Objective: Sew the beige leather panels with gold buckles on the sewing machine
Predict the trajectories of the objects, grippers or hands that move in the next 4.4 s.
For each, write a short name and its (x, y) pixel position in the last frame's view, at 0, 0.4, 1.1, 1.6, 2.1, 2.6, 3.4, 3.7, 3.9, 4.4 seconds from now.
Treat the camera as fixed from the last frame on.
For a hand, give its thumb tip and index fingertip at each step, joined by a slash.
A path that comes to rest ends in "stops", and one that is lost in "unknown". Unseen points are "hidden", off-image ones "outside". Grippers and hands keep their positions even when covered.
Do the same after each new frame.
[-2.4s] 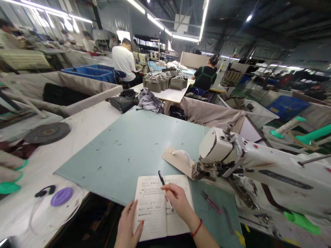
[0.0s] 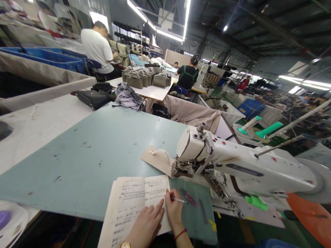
black and clear pen: (177, 200) (175, 199) (175, 200) (175, 199) (175, 200) (175, 200) (171, 213) (163, 215) (160, 219) (153, 227)
left hand: (155, 222)/(165, 210) (155, 224)/(165, 211) (155, 223)/(165, 210) (155, 223)/(165, 209) (156, 223)/(165, 210) (155, 223)/(165, 210) (151, 217)/(156, 192) (150, 221)/(157, 196) (144, 227)/(154, 201) (141, 232)/(153, 208)
right hand: (168, 191)/(169, 198) (167, 192)/(167, 199) (166, 192)/(166, 199) (167, 192)/(167, 199) (167, 192)/(167, 199) (168, 192)/(167, 199) (165, 206)/(165, 213) (155, 213)/(156, 217) (158, 219)/(159, 215) (159, 229)/(156, 230)

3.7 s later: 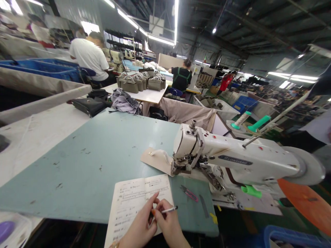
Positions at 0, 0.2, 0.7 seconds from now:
black and clear pen: (164, 211) (161, 215) (156, 223)
left hand: (152, 218)/(157, 194) (147, 224)/(155, 199) (144, 229)/(154, 205)
right hand: (156, 209)/(157, 213) (159, 214)/(160, 211) (161, 224)/(158, 226)

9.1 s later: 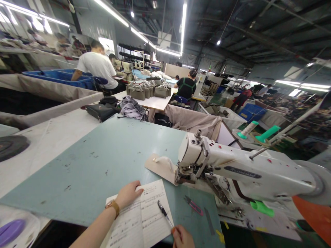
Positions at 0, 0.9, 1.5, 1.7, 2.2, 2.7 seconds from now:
black and clear pen: (166, 216) (154, 186) (147, 189) (145, 191) (145, 187) (145, 189)
right hand: (172, 225)/(171, 236) (156, 194)/(156, 195) (153, 199)/(153, 198) (150, 204)/(150, 201) (148, 199)/(148, 197) (148, 202)/(148, 199)

